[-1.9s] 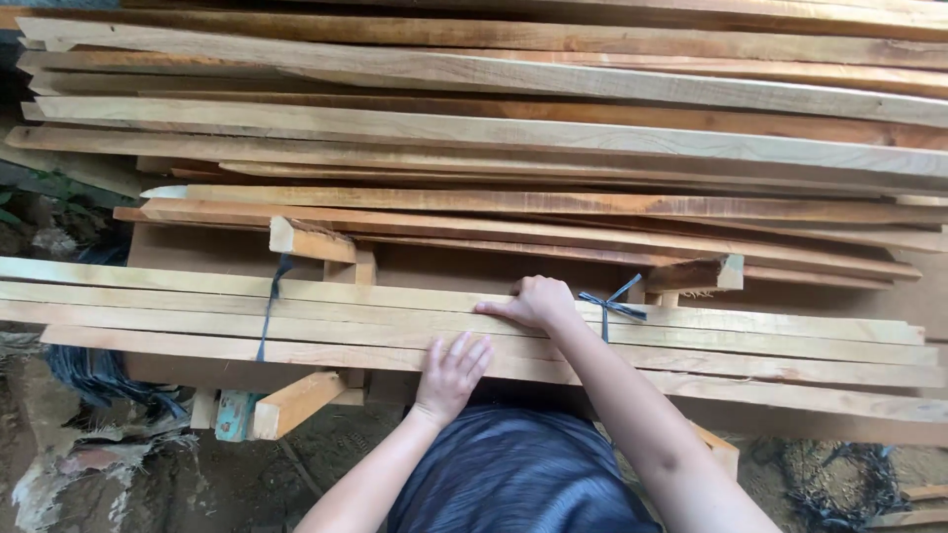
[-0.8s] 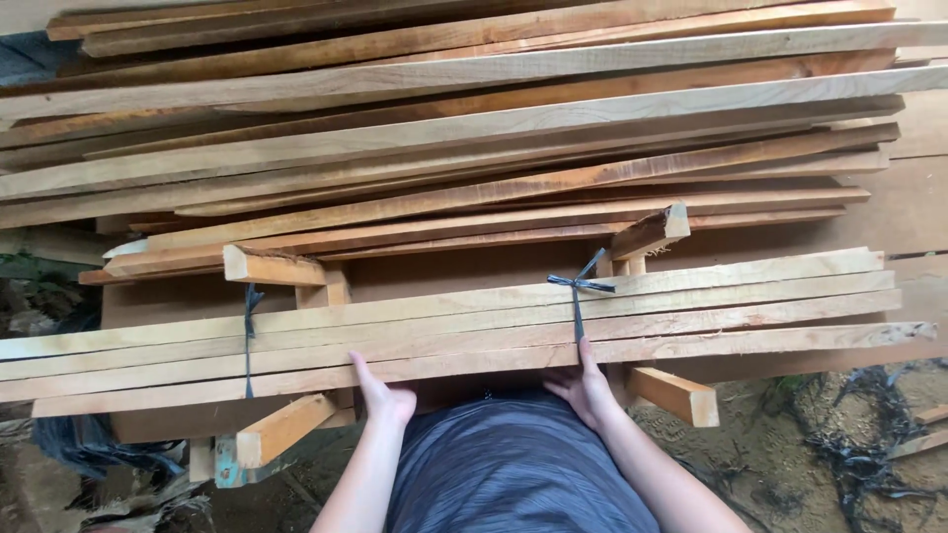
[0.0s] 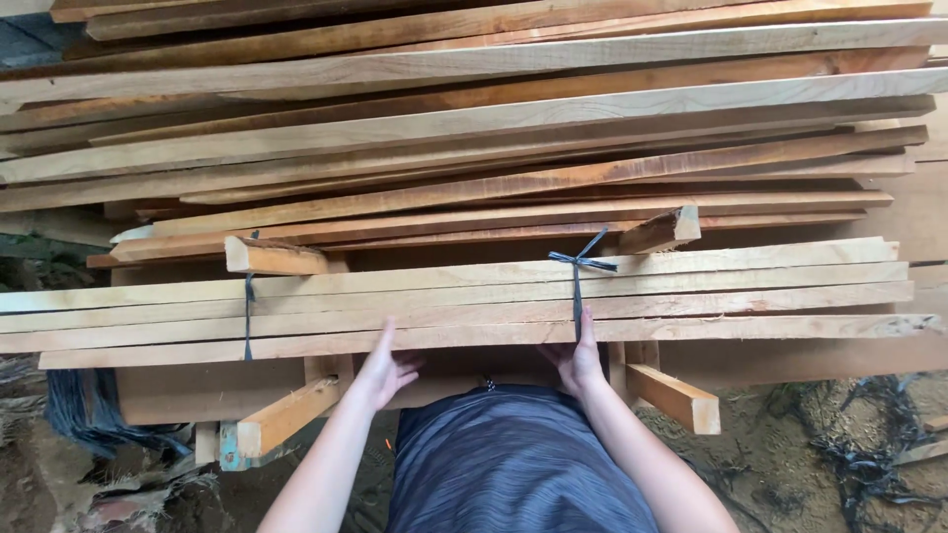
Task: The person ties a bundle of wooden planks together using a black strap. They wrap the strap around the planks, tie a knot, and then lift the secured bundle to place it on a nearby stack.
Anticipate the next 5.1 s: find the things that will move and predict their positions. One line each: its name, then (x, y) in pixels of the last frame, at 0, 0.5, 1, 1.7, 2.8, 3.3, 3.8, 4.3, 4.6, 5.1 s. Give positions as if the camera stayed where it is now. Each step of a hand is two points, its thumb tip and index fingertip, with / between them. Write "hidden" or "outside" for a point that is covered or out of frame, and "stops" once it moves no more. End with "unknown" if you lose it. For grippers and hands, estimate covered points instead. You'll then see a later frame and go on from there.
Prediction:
strapped bundle of pale wooden planks: (415, 308) (401, 313) (425, 310) (404, 304) (413, 302) (393, 303) (393, 303) (358, 304) (347, 295) (338, 302)
left hand: (392, 310)/(402, 334) (567, 271)/(548, 243) (580, 271)/(543, 273) (551, 290)/(535, 242) (559, 282)/(549, 242) (411, 382)/(415, 374) (190, 385)/(210, 380) (109, 346)/(176, 346) (125, 351)/(191, 335) (121, 343)/(196, 347)
right hand: (596, 297)/(570, 307) (637, 300)/(603, 304) (659, 274)/(623, 308) (635, 300)/(603, 307) (621, 265)/(590, 302) (459, 347)/(457, 356) (205, 339)/(210, 297) (153, 314)/(230, 290) (137, 318)/(225, 294) (167, 310)/(217, 287)

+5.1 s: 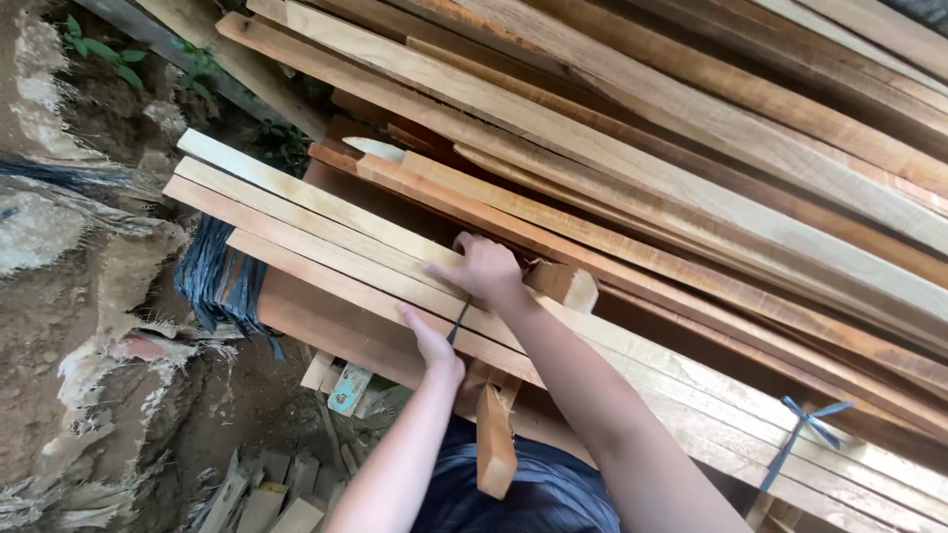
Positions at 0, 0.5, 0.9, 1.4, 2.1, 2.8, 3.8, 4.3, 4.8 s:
strapped bundle of pale wooden planks: (628, 378) (633, 378) (619, 378) (636, 390) (757, 520) outside outside outside outside
left hand: (397, 294)/(420, 311) (418, 392)/(429, 403) (558, 389)/(552, 384) (587, 394)/(564, 388) outside/(640, 493) outside outside outside outside
right hand: (428, 269)/(459, 258) (591, 378)/(607, 334) (693, 399)/(700, 379) (692, 399)/(690, 387) outside/(833, 487) outside outside outside outside

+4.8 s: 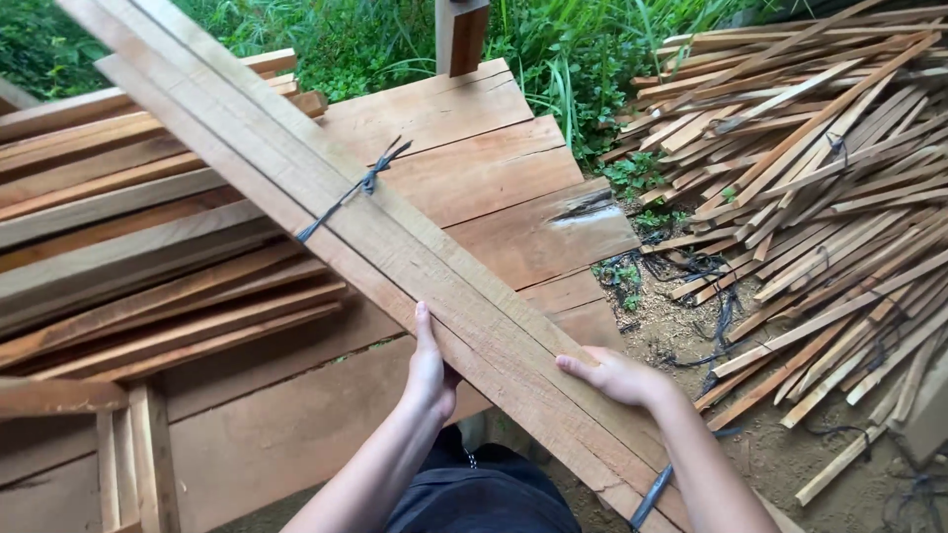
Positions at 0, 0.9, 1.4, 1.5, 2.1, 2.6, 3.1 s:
strapped bundle of pale wooden planks: (489, 329) (469, 244) (473, 234) (473, 234) (478, 226) (481, 229) (485, 237)
left hand: (418, 299)/(438, 325) (434, 195)/(441, 232) (431, 180)/(437, 221) (434, 179)/(439, 221) (437, 212)/(429, 224) (474, 250)/(450, 237) (462, 270)/(447, 250)
right hand: (551, 364)/(565, 380) (518, 293)/(526, 310) (511, 270)/(518, 291) (511, 268)/(519, 290) (514, 265)/(524, 282) (518, 293)/(536, 292) (523, 297)/(539, 285)

